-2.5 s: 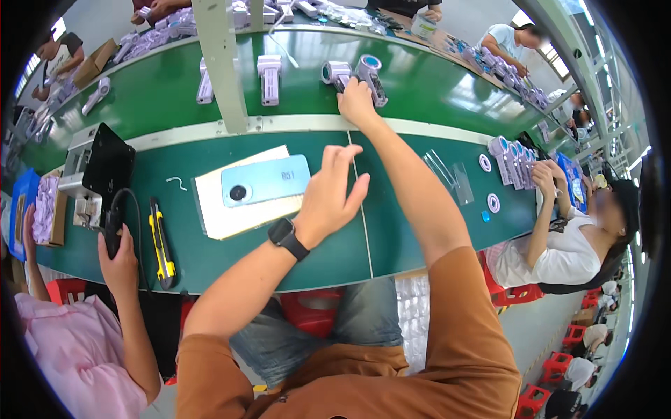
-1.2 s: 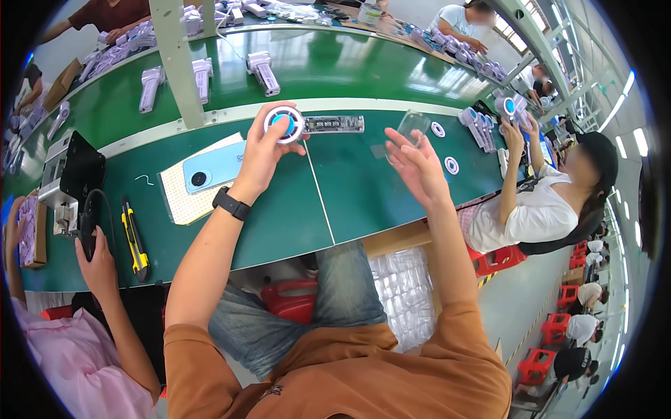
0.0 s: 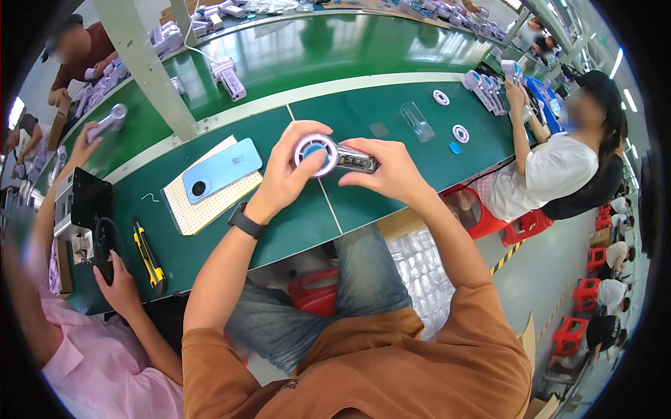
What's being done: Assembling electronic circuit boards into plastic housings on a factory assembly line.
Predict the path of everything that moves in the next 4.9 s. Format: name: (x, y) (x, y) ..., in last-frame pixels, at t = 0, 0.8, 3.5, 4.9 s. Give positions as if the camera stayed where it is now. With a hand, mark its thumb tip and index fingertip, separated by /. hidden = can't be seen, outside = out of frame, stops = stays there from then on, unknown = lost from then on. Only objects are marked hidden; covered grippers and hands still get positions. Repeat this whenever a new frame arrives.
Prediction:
lilac handheld fan with blue center: (333, 157) (330, 68) hidden hidden
clear plastic handle cover: (356, 160) (331, 78) hidden hidden
left hand: (320, 152)/(325, 131) (302, 132)/(298, 114) (316, 167)/(309, 175) (329, 159)/(324, 161)
right hand: (343, 178)/(346, 148) (336, 82)/(332, 86) (410, 251)/(416, 250) (440, 245)/(440, 246)

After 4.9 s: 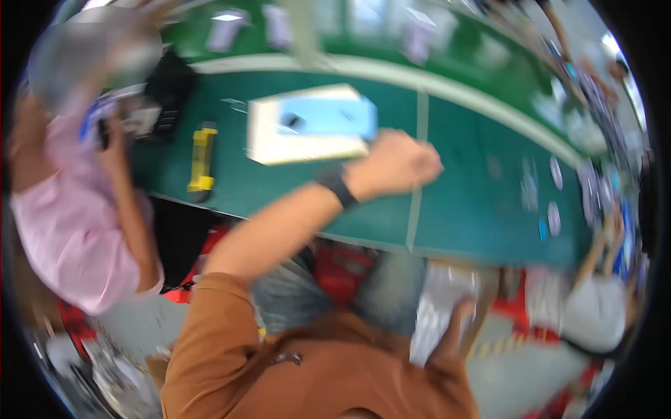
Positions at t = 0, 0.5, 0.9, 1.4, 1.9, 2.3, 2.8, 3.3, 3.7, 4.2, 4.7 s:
thin translucent plastic sheet: hidden (436, 300) (447, 296) (450, 297) (441, 295) (459, 301) (482, 310) (457, 302) (448, 300) (454, 329) (431, 337)
left hand: (435, 170)/(429, 168) (430, 159)/(416, 162) (428, 156)/(415, 158) (427, 158)/(415, 161) (415, 155)/(404, 158) (438, 291)/(434, 287) (463, 296)/(460, 297) (460, 297)/(451, 296) (463, 282)/(461, 281) (457, 320)/(475, 311) (418, 336)/(434, 330)
right hand: (465, 296)/(464, 297) (461, 292)/(458, 298) (463, 290)/(461, 295) (468, 299)/(462, 302) (450, 305)/(445, 301) (457, 314)/(458, 309) (478, 327)/(478, 323) (441, 313)/(443, 314) (429, 318)/(430, 316) (451, 342)/(455, 336) (434, 337)/(429, 333)

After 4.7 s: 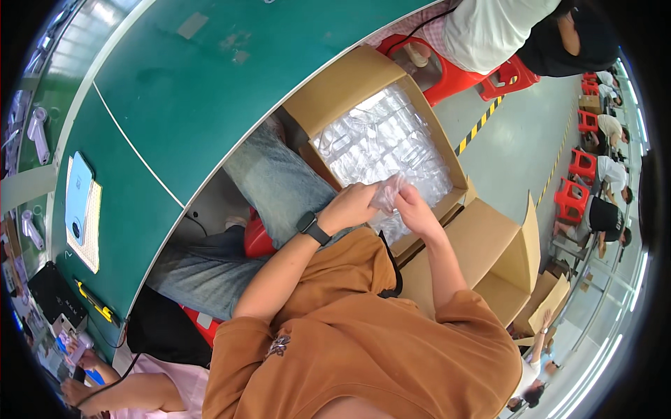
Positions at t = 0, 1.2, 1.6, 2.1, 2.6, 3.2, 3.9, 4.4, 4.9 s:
thin translucent plastic sheet: (387, 194) (356, 220) (361, 187) (342, 194) (315, 203) (322, 208) (320, 204) (318, 202) (339, 206)
thin translucent plastic sheet: hidden hidden hidden hidden hidden (393, 133) (399, 136) (396, 150) (375, 190)
left hand: (373, 206)/(384, 184) (360, 196)/(370, 189) (354, 185)/(331, 149) (341, 174)/(345, 169) (327, 198)/(326, 204) (334, 210)/(329, 204) (332, 206)/(328, 201) (332, 197)/(330, 200) (360, 219)/(344, 204)
right hand: (388, 193)/(380, 193) (346, 217)/(339, 194) (360, 179)/(366, 160) (344, 208)/(338, 175) (395, 120)/(383, 117) (402, 103)/(403, 105) (412, 116)/(415, 120) (418, 126)/(422, 131) (394, 161)/(397, 170)

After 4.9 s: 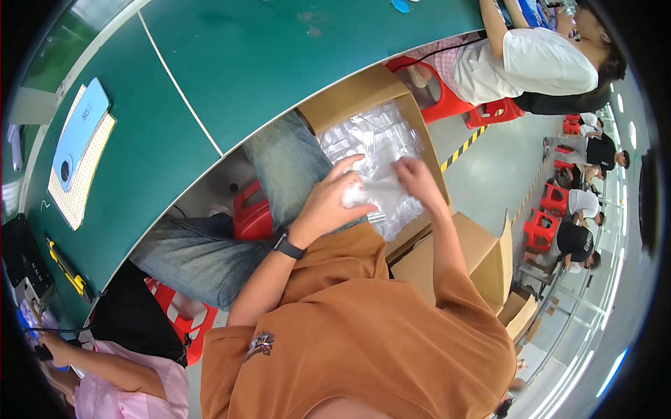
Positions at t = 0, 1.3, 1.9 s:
thin translucent plastic sheet: (353, 194) (331, 221) (326, 219)
thin translucent plastic sheet: (383, 186) (351, 210) (349, 207)
left hand: (372, 208)/(359, 192) (327, 227)/(337, 217) (324, 225)/(334, 215)
right hand: (399, 164)/(399, 173) (346, 179)/(346, 178) (353, 172)/(357, 179)

